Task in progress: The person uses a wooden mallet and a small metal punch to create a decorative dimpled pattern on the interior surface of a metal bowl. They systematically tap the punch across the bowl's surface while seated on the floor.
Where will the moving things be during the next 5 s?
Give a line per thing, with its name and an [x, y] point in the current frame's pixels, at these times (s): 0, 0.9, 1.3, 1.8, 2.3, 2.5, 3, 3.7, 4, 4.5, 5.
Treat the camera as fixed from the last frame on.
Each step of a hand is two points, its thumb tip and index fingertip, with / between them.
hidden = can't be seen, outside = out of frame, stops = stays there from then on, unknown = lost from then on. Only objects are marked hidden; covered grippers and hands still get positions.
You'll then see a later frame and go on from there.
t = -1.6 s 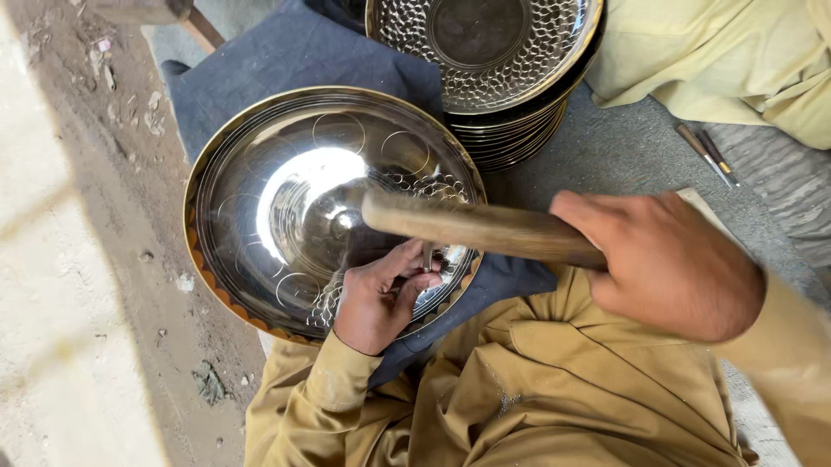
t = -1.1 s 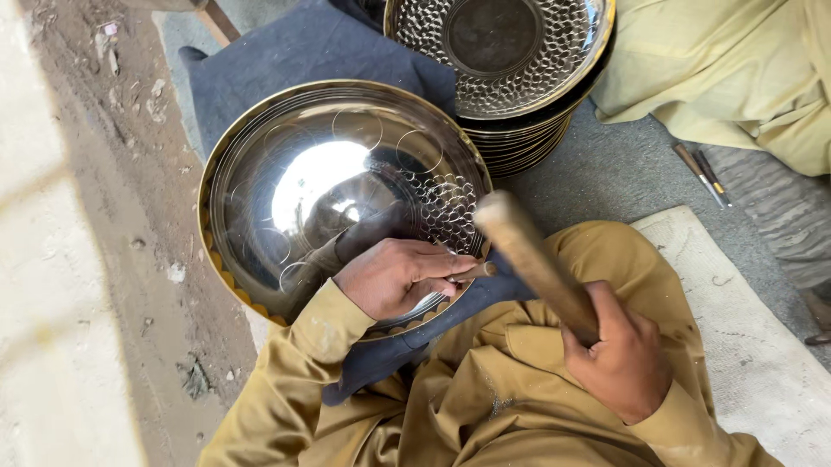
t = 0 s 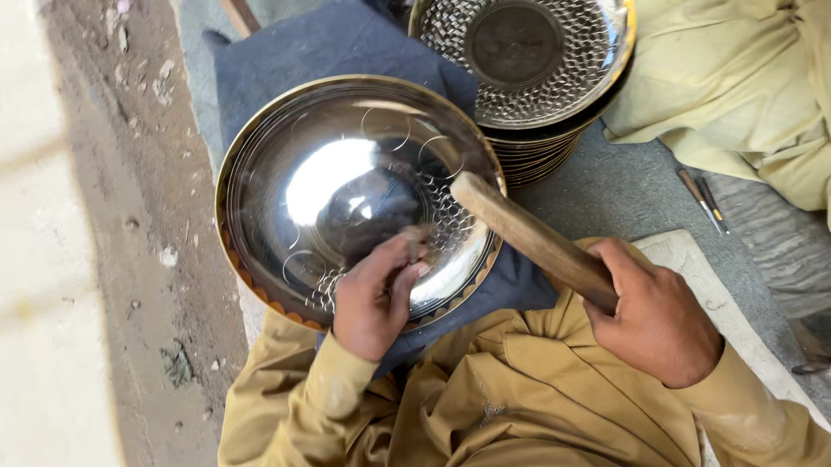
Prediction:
wooden stick mallet: [571, 263] [557, 260] [562, 292] [546, 283] [534, 199] [509, 181] [554, 250] [560, 287] [532, 238] [535, 218] [537, 195]
small metal punch: [415, 246] [441, 248] [474, 264] [463, 257] [390, 247] [389, 248] [435, 239] [469, 260] [427, 238] [348, 259] [366, 268]
left hand: [423, 269]/[418, 236] [439, 272]/[442, 231] [451, 282]/[484, 254] [431, 272]/[469, 243] [409, 262]/[394, 242] [410, 263]/[389, 239] [433, 260]/[437, 221] [434, 263]/[475, 248] [411, 258]/[430, 223] [388, 263]/[372, 259] [396, 258]/[374, 253]
right hand: [582, 295]/[587, 256] [593, 303]/[584, 234] [555, 330]/[577, 309] [554, 319]/[565, 281] [569, 244]/[573, 185] [564, 219]/[543, 152] [606, 290]/[585, 223] [541, 312]/[566, 300] [556, 269]/[563, 231] [584, 248]/[563, 192] [509, 220]/[495, 195]

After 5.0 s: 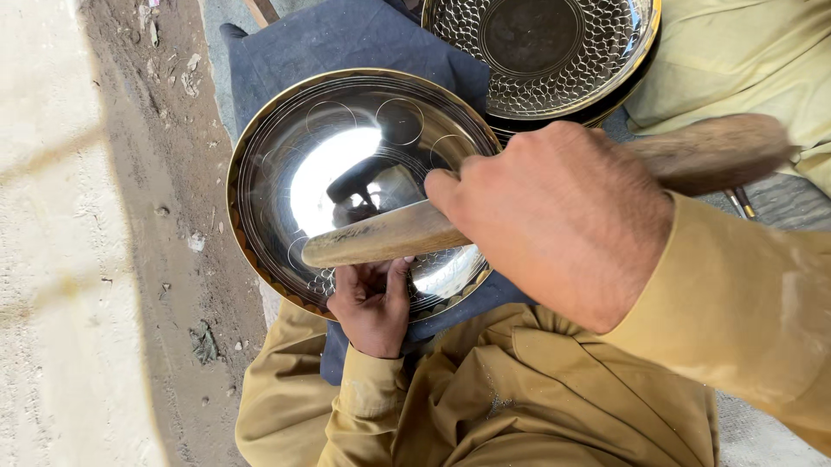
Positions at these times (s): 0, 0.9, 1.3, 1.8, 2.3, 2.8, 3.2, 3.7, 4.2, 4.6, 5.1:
shiny metal bowl with gold rim: [367, 196] [367, 196] [367, 196] [337, 212] [415, 212] [424, 237] [381, 236] [381, 236] [381, 236] [397, 230] [410, 223]
wooden stick mallet: [539, 195] [569, 264] [526, 228] [528, 252] [576, 260] [595, 215] [581, 222] [608, 243] [596, 258] [593, 332] [553, 348]
small metal punch: [370, 266] [452, 241] [404, 238] [225, 366] [341, 390] [364, 359] [456, 243] [486, 243] [473, 250] [291, 297] [294, 344]
left hand: [400, 256]/[378, 251] [425, 262]/[451, 230] [414, 250]/[410, 222] [277, 355]/[235, 344] [375, 388]/[346, 377] [395, 354]/[379, 356] [469, 269]/[457, 222] [474, 271]/[487, 233] [477, 270]/[480, 233] [332, 299]/[289, 273] [326, 356]/[289, 331]
right hand: [509, 221]/[496, 194] [571, 293]/[589, 270] [560, 262]/[549, 211] [548, 277]/[549, 237] [559, 304]/[580, 281] [573, 266]/[604, 237] [585, 266]/[613, 214] [631, 291]/[639, 245] [639, 295]/[640, 243] [615, 316]/[593, 293] [556, 344]/[539, 318]

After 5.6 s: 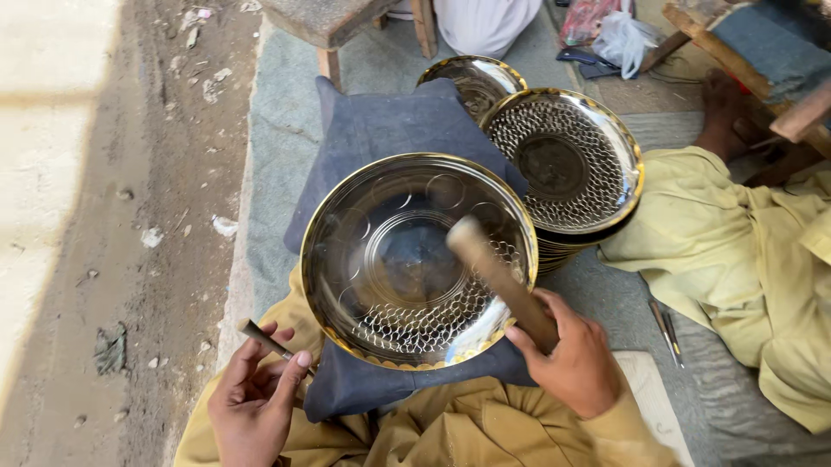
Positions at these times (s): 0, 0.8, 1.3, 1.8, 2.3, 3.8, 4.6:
shiny metal bowl with gold rim: [419, 262] [415, 255] [423, 250] [423, 250] [421, 250] [407, 243] [407, 243]
wooden stick mallet: [513, 297] [556, 219] [572, 306] [538, 320] [535, 238] [530, 320] [514, 294]
small metal punch: [275, 346] [415, 276] [471, 281] [473, 288] [379, 269] [440, 279] [409, 291]
left hand: [300, 362]/[272, 329] [427, 306]/[419, 263] [461, 304]/[476, 273] [452, 305]/[478, 276] [394, 298]/[391, 278] [428, 298]/[440, 262] [407, 315]/[410, 275]
right hand: [515, 337]/[531, 294] [528, 254]/[560, 229] [577, 344]/[599, 303] [551, 350]/[565, 316] [516, 284]/[534, 251] [526, 362]/[544, 326] [535, 318]/[518, 267]

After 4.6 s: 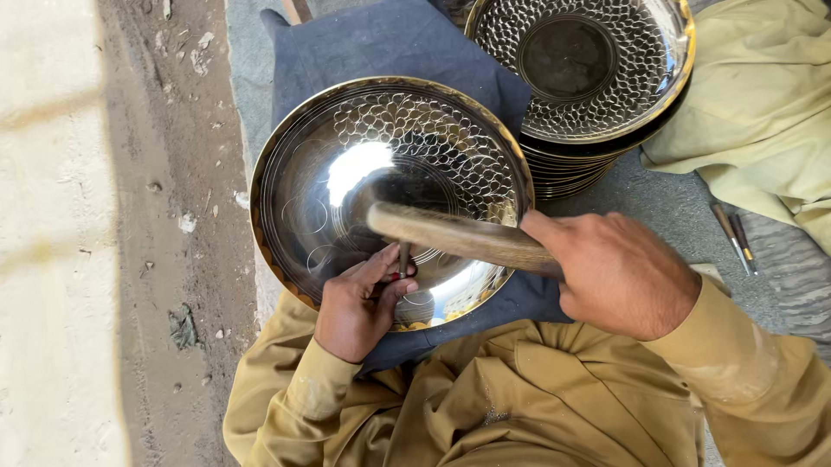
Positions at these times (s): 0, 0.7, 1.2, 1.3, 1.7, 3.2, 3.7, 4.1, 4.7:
shiny metal bowl with gold rim: [392, 204] [392, 204] [394, 206] [395, 212] [409, 196] [409, 196] [401, 211] [405, 197] [405, 197]
wooden stick mallet: [519, 248] [549, 268] [538, 179] [535, 208] [533, 207] [544, 270] [546, 210] [572, 278] [535, 236]
small metal punch: [404, 258] [433, 268] [378, 251] [385, 254] [402, 258] [469, 268] [411, 247] [473, 263] [399, 271]
left hand: [407, 283]/[400, 241] [423, 287]/[441, 250] [404, 282]/[380, 238] [411, 282]/[389, 241] [422, 275]/[401, 249] [457, 291]/[473, 257] [424, 281]/[418, 234] [441, 276]/[478, 253] [425, 271]/[406, 256]
right hand: [549, 273]/[520, 213] [544, 323]/[554, 293] [528, 242]/[550, 215] [517, 260]/[541, 242] [557, 254]/[562, 201] [552, 299]/[569, 255] [515, 266]/[535, 241] [577, 315]/[595, 276] [545, 242]/[517, 213]

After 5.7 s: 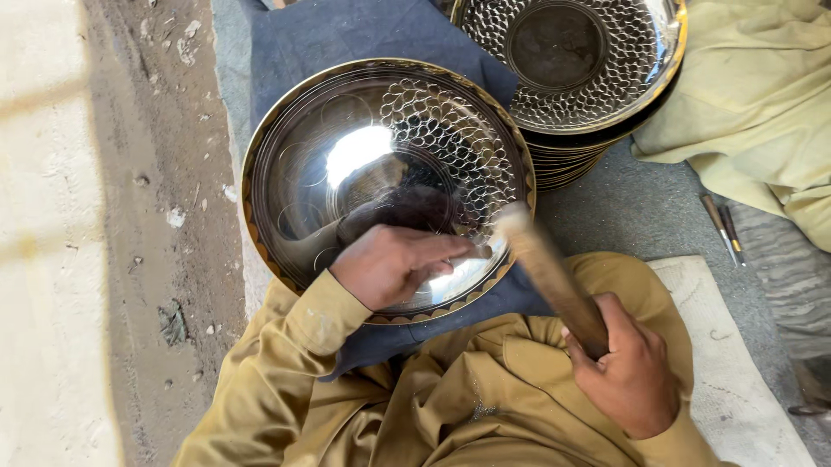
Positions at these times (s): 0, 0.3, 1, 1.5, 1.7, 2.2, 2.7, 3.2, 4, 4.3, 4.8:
wooden stick mallet: [564, 293] [572, 290] [549, 253] [486, 221] [525, 205] [504, 209] [589, 229] [546, 292] [537, 280] [517, 231] [506, 212]
small metal punch: [467, 254] [483, 263] [418, 249] [380, 259] [364, 263] [377, 264] [429, 235] [467, 252] [439, 255] [408, 249] [374, 266]
left hand: [439, 274]/[464, 241] [453, 276]/[488, 252] [411, 267]/[417, 235] [402, 264]/[380, 249] [401, 262]/[379, 262] [408, 263]/[384, 256] [432, 259]/[436, 230] [432, 270]/[472, 243] [429, 273]/[454, 238] [418, 271]/[411, 235] [406, 271]/[382, 268]
right hand: [569, 332]/[588, 301] [564, 333]/[588, 312] [575, 287]/[560, 235] [459, 220]/[462, 199] [481, 218]/[476, 188] [464, 219]/[469, 190] [612, 266]/[625, 223] [554, 334]/[571, 288] [560, 320]/[560, 272] [552, 264]/[541, 215] [462, 228]/[468, 213]

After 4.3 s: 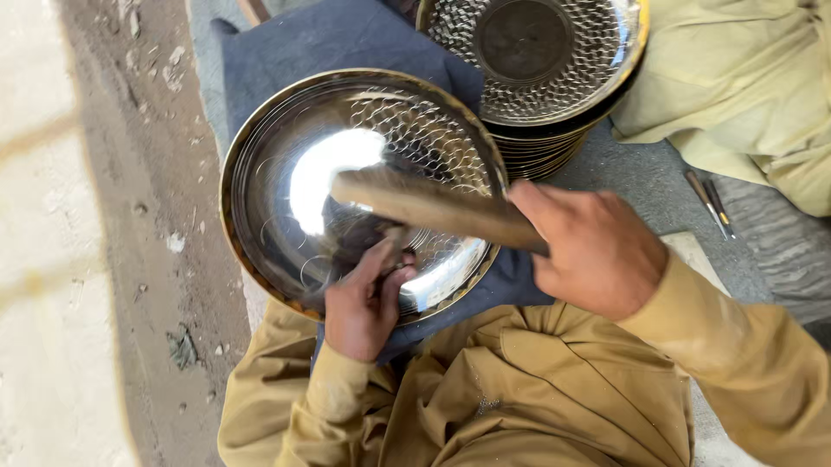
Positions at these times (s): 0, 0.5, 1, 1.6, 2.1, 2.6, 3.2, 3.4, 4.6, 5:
wooden stick mallet: [493, 221] [479, 203] [506, 181] [550, 235] [530, 290] [538, 272] [556, 269] [544, 249] [390, 223] [453, 186]
small metal punch: [393, 249] [362, 269] [363, 270] [405, 252] [453, 269] [443, 252] [433, 243] [430, 247] [341, 280] [371, 253]
left hand: [405, 270]/[395, 236] [394, 271]/[370, 271] [395, 270]/[362, 257] [414, 268]/[407, 237] [429, 286]/[457, 259] [423, 278]/[450, 239] [413, 264]/[430, 232] [414, 266]/[432, 232] [376, 275]/[355, 271] [401, 270]/[388, 253]
right hand: [531, 250]/[515, 203] [437, 223]/[442, 208] [450, 214]/[444, 190] [573, 253]/[537, 212] [528, 323]/[548, 306] [534, 316]/[557, 286] [546, 296]/[568, 278] [548, 283]/[558, 253] [369, 262]/[369, 207] [498, 225]/[490, 168]

